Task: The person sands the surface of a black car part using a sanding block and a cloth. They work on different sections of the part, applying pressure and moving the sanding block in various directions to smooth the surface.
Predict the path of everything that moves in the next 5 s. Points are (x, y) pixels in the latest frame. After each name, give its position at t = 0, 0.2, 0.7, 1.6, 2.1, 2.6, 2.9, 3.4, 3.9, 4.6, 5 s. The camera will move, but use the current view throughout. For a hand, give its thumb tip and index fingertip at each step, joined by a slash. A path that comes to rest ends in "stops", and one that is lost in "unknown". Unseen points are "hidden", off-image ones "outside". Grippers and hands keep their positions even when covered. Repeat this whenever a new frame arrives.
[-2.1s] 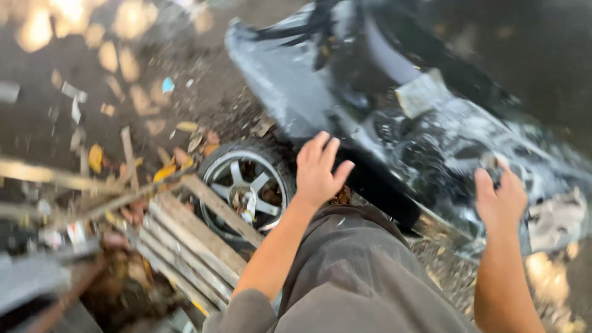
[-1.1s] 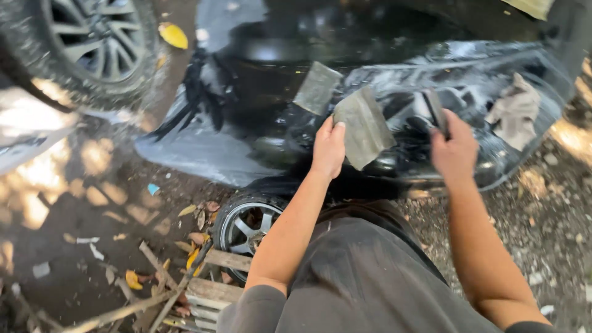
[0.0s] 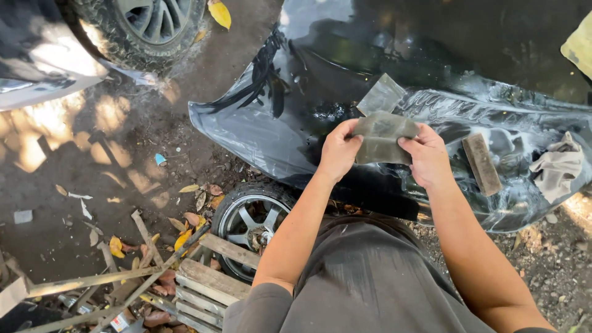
olive-grey sandpaper sheet: (384, 138) (383, 148) (390, 155) (429, 152) (455, 155) stops
beige cloth rag: (558, 167) (558, 167) (558, 167) (557, 158) (563, 179) (425, 259) (417, 209) (414, 199) (411, 190) (372, 231) (432, 200)
left hand: (362, 136)/(367, 125) (361, 135)/(368, 128) (359, 146)/(363, 139) (408, 163)/(388, 141) (402, 269)/(386, 254) (401, 277)/(391, 268) (408, 261)/(401, 257) (412, 257)/(406, 255) (414, 258)/(407, 256) (359, 263)/(370, 242) (411, 210)/(403, 195)
right hand: (402, 141)/(403, 125) (403, 144)/(403, 137) (407, 150)/(399, 143) (534, 179)/(562, 169) (568, 192)/(578, 188) (443, 269)/(445, 257) (419, 215)/(425, 207) (404, 194)/(408, 183) (407, 195)/(404, 188) (388, 265)/(384, 249) (487, 220)/(496, 200)

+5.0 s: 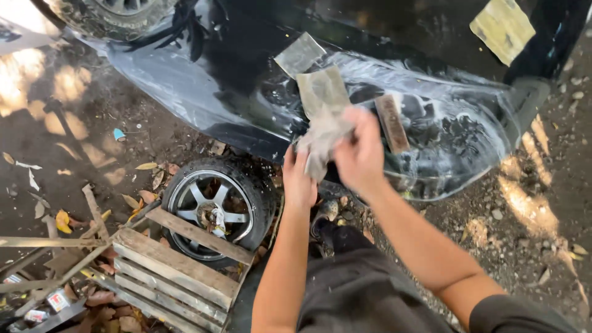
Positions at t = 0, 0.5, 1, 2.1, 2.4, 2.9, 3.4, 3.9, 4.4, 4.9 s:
olive-grey sandpaper sheet: (323, 91) (323, 91) (323, 91) (325, 77) (327, 76) (329, 74) (273, 35) outside outside (176, 26)
beige cloth rag: (323, 141) (381, 114) (400, 79) (375, 80) stops
black rubber sanding block: hidden (310, 101) (304, 83) (348, 97) (354, 110) (337, 107) (272, 59) (179, 3) (223, 29) (202, 20)
left hand: (300, 146)/(301, 138) (323, 103)/(300, 91) (307, 77)/(307, 78) (322, 68)/(316, 67) (339, 90)/(338, 82) (318, 85)/(325, 87) (271, 36)/(279, 49) outside/(207, 9) (235, 32)/(240, 33) (208, 24)/(214, 32)
right hand: (340, 138)/(344, 116) (379, 131)/(398, 93) (409, 70)/(414, 64) (363, 88)/(355, 87) (359, 105)/(356, 96) (339, 106)/(342, 91) (275, 60)/(278, 41) (186, 11)/outside (200, 18)/(205, 3) (189, 14)/outside

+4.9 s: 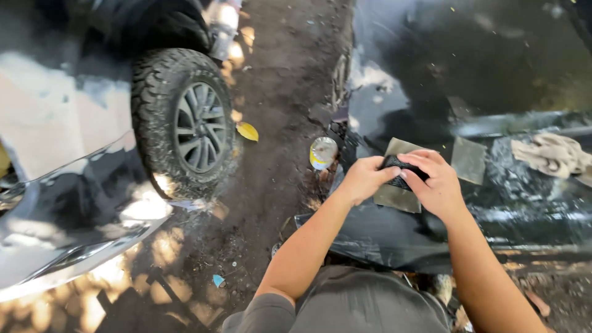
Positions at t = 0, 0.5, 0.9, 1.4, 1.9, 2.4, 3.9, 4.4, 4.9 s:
olive-grey sandpaper sheet: (398, 190) (390, 195) (369, 183) (371, 162) (375, 169) (352, 132) (361, 106) (359, 115) (355, 124)
black rubber sanding block: (402, 172) (389, 178) (365, 160) (379, 161) (378, 162) (357, 133) (363, 113) (363, 121) (359, 130)
left hand: (397, 171)/(396, 174) (385, 174)/(385, 174) (371, 162)/(376, 155) (352, 168)/(348, 157) (360, 157)/(349, 131) (354, 186)/(336, 164) stops
right hand: (403, 174)/(402, 158) (389, 179)/(387, 163) (369, 193)/(366, 149) (375, 178)/(373, 147) (374, 183)/(373, 157) (359, 148)/(351, 133) (363, 129)/(352, 117) (360, 136)/(350, 125) (361, 139)/(349, 128)

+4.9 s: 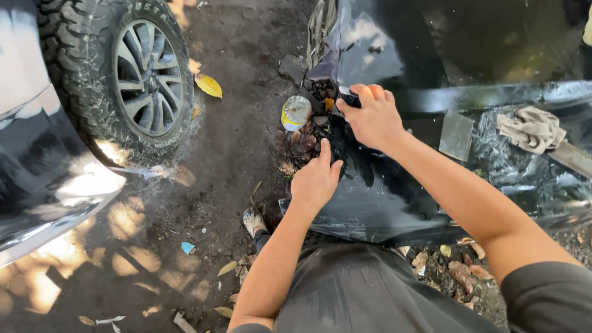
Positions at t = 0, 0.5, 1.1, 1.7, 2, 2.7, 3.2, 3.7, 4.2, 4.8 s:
olive-grey sandpaper sheet: (345, 93) (348, 82) (347, 90) (350, 91) (350, 92) (350, 94) (355, 78) (348, 85) (342, 92) (344, 87)
black rubber sanding block: (351, 100) (352, 91) (353, 98) (354, 99) (357, 95) (355, 102) (358, 87) (355, 88) (348, 102) (350, 98)
right hand: (351, 111)/(340, 97) (348, 108)/(340, 96) (347, 117)/(342, 100) (353, 119)/(344, 102) (350, 115)/(344, 99) (355, 112)/(344, 98) (354, 108)/(343, 92) (354, 113)/(343, 100) (350, 124)/(340, 105) (352, 117)/(343, 99)

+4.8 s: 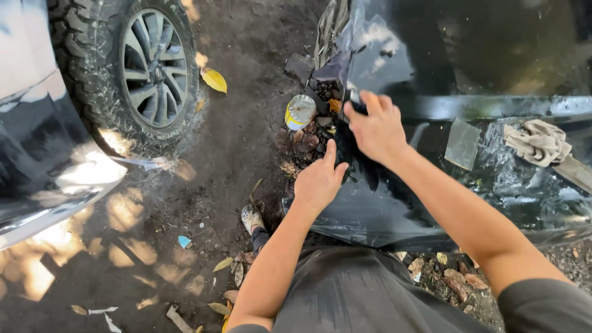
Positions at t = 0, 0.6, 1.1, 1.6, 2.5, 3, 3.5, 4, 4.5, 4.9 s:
olive-grey sandpaper sheet: (352, 93) (355, 97) (360, 85) (356, 104) (354, 101) (366, 85) (365, 92) (356, 98) (361, 83) (359, 96)
black rubber sanding block: (357, 105) (360, 106) (362, 95) (360, 112) (360, 108) (367, 94) (366, 101) (360, 107) (364, 92) (363, 104)

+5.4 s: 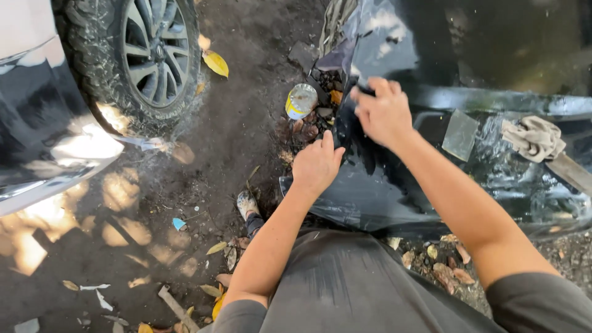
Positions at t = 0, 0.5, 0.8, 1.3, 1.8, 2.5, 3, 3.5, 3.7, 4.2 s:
olive-grey sandpaper sheet: (361, 84) (353, 93) (359, 87) (363, 107) (367, 127) (395, 141) (395, 141) (350, 93) (339, 119) (334, 98)
black rubber sanding block: (365, 91) (358, 101) (363, 96) (348, 123) (372, 124) (378, 131) (378, 131) (352, 101) (341, 127) (338, 107)
left hand: (343, 153)/(328, 134) (339, 163)/(327, 146) (339, 160)/(331, 151) (334, 156)/(328, 158) (333, 127)/(329, 124) (326, 128)/(322, 126) (324, 121)/(324, 119) (323, 165)/(312, 174) stops
right hand: (359, 113)/(350, 95) (356, 123)/(346, 105) (357, 116)/(347, 99) (350, 140)/(340, 123) (366, 140)/(369, 115) (476, 146)/(505, 132) (374, 153)/(401, 104) (353, 123)/(344, 108) (345, 144)/(330, 129) (342, 124)/(329, 110)

